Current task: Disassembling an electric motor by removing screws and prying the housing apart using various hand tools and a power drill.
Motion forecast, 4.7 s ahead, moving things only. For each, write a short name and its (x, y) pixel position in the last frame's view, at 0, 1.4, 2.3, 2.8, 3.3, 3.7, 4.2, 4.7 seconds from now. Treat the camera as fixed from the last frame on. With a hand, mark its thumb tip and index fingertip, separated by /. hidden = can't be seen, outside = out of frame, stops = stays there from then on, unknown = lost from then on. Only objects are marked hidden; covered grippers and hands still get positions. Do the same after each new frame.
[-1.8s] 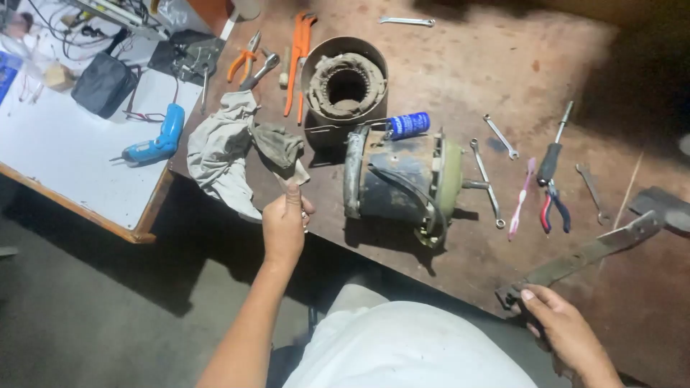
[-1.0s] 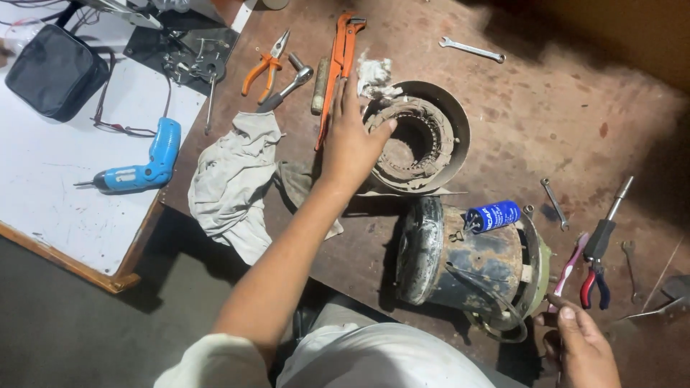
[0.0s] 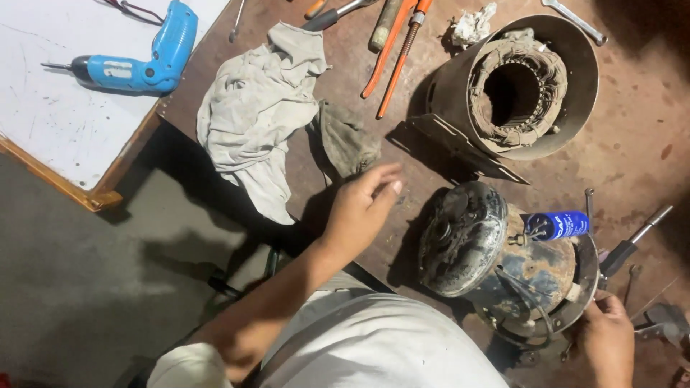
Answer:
rusty electric motor with green end cap and blue capacitor: (512, 264) (403, 261) (438, 265) (439, 266) (434, 264) (441, 265) (447, 264) (451, 253)
silver combination wrench: hidden (559, 341) (548, 259) (572, 270) (580, 278) (572, 318) (570, 294) (551, 231)
left hand: (397, 185)/(401, 164) (416, 219)/(417, 223) (436, 222)/(437, 224) (434, 222)/(434, 224) (428, 223)/(429, 223) (432, 225)/(433, 226) (435, 224)/(436, 223) (442, 217)/(452, 209)
right hand: (580, 296)/(582, 297) (562, 321)/(554, 303) (541, 268)/(536, 269) (575, 267)/(564, 263) (591, 276)/(576, 274) (575, 316)/(569, 313) (569, 298)/(563, 290) (563, 212)/(547, 229)

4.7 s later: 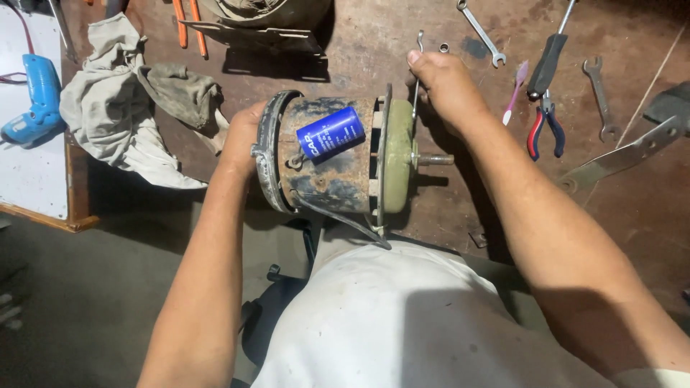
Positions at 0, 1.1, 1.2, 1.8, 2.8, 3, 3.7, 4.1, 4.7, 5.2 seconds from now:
rusty electric motor with green end cap and blue capacitor: (334, 156) (380, 182) (385, 182) (413, 179) (419, 172) (419, 173) (421, 175) (417, 173) (418, 172) (408, 173)
silver combination wrench: (416, 81) (468, 143) (476, 146) (499, 140) (508, 139) (509, 135) hidden hidden hidden hidden
orange-handled needle-nose pliers: outside outside outside outside outside outside (191, 87) (257, 166) (261, 169) (244, 172)
left hand: (283, 123)/(294, 111) (259, 157)/(264, 148) (247, 160)/(254, 153) (184, 108)/(190, 82) (132, 90)/(131, 57) (115, 86)/(100, 54) unknown
right hand: (410, 52)/(414, 82) (452, 146)/(456, 156) (459, 146)/(461, 158) (479, 140)/(486, 148) (487, 135)/(494, 146) (488, 133)/(492, 153) (501, 151)/(487, 161) (483, 155)/(474, 154) (480, 145)/(478, 156) (473, 135)/(469, 154)

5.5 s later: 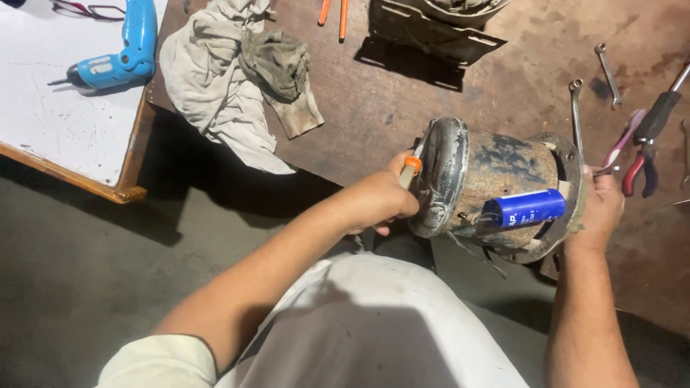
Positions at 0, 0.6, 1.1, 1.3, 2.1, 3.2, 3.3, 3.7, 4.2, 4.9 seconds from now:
rusty electric motor with green end cap and blue capacitor: (496, 189) (467, 199) (462, 199) (471, 199) (471, 202) (486, 197) (488, 200) (490, 199) (487, 196) (487, 194)
silver combination wrench: (604, 170) (597, 176) (560, 206) (585, 186) (535, 147) (577, 187) (578, 177) (593, 151) (590, 154) (541, 142)
orange-handled needle-nose pliers: (412, 165) (410, 176) (408, 178) (413, 178) (412, 182) (426, 178) (426, 178) (427, 177) (422, 179) (420, 178)
left hand: (412, 210)/(415, 153) (408, 214)/(411, 169) (401, 219)/(409, 172) (410, 223)/(415, 170) (409, 220)/(414, 165) (431, 216)/(422, 159) (428, 216)/(423, 160) (424, 217)/(422, 160) (417, 218)/(418, 163) (414, 219)/(416, 166)
right hand: (586, 166)/(575, 174) (607, 174)/(580, 176) (559, 205)/(552, 191) (585, 190)/(570, 180) (534, 121)/(538, 141) (576, 183)/(570, 177) (577, 175)/(569, 170) (599, 143)/(584, 146) (595, 149)/(582, 150) (544, 119)/(542, 138)

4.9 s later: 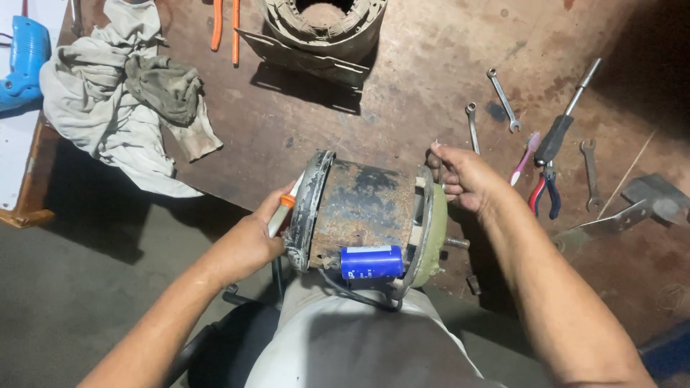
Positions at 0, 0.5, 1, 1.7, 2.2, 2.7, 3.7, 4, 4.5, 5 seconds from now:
silver combination wrench: (437, 165) (467, 179) (466, 184) (439, 151) (456, 159) (461, 190) (458, 159) (434, 161) (476, 160) (456, 191)
right hand: (437, 141)/(437, 161) (470, 171)/(462, 174) (470, 180)/(462, 180) (439, 136)/(437, 156) (462, 132)/(452, 151) (456, 191)/(454, 191) (459, 147)/(461, 165) (433, 143)/(434, 166) (475, 143)/(466, 166) (449, 192)/(450, 194)

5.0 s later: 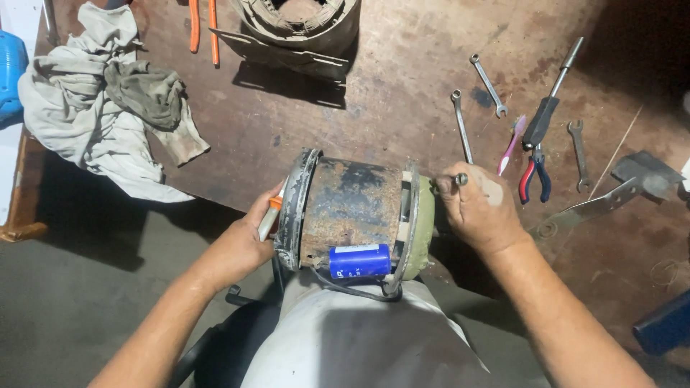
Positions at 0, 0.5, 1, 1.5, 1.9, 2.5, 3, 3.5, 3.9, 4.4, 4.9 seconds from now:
silver combination wrench: (448, 180) (450, 147) (458, 140) (462, 167) (454, 144) (464, 161) (455, 162) (450, 153) (454, 137) (432, 141) (504, 188)
orange-handled needle-nose pliers: (275, 205) (275, 206) (278, 204) (275, 211) (274, 206) (273, 211) (274, 208) (277, 206) (277, 203) (279, 203) (261, 195)
left hand: (284, 244)/(289, 182) (277, 246)/(286, 187) (279, 246)/(288, 184) (272, 253)/(284, 193) (274, 250)/(287, 188) (273, 254)/(285, 192) (275, 253)/(287, 190) (274, 251)/(285, 191) (276, 248)/(288, 192) (275, 249)/(288, 189) (251, 235)/(257, 179)
right hand: (441, 181)/(442, 183) (451, 134)/(456, 155) (450, 114)/(441, 138) (460, 162)/(451, 161) (452, 131)/(438, 161) (466, 146)/(450, 166) (446, 164)/(447, 169) (444, 153)/(449, 159) (446, 130)/(446, 162) (432, 130)/(429, 157) (510, 178)/(484, 185)

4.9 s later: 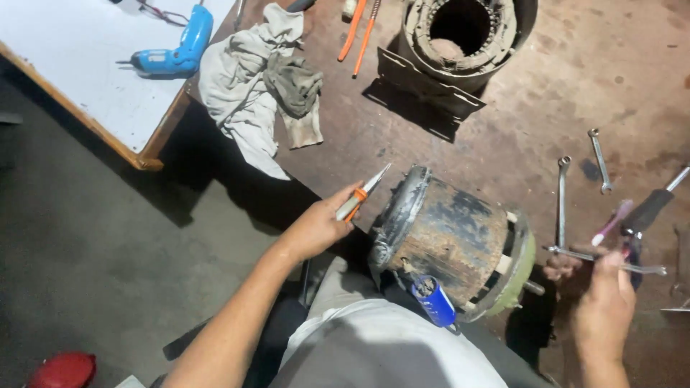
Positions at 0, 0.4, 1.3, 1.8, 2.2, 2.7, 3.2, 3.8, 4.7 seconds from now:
silver combination wrench: (604, 260) (589, 280) (557, 256) (553, 232) (555, 222) (549, 207) (540, 200) (577, 221) (550, 213)
orange-handled needle-nose pliers: (360, 195) (370, 131) (364, 136) stops
left hand: (344, 227)/(361, 181) (376, 168)/(368, 130) (432, 190)/(412, 165) (427, 189)/(412, 166) (428, 190)/(414, 166) (427, 190)/(413, 166) (423, 196)/(408, 170) stops
right hand: (614, 251)/(579, 251) (580, 267)/(555, 257) (561, 254)/(551, 245) (554, 230)/(553, 229) (557, 214)/(554, 221) (552, 198)/(553, 212) (542, 171)/(528, 194) (598, 202)/(568, 217) (552, 200)/(548, 215)

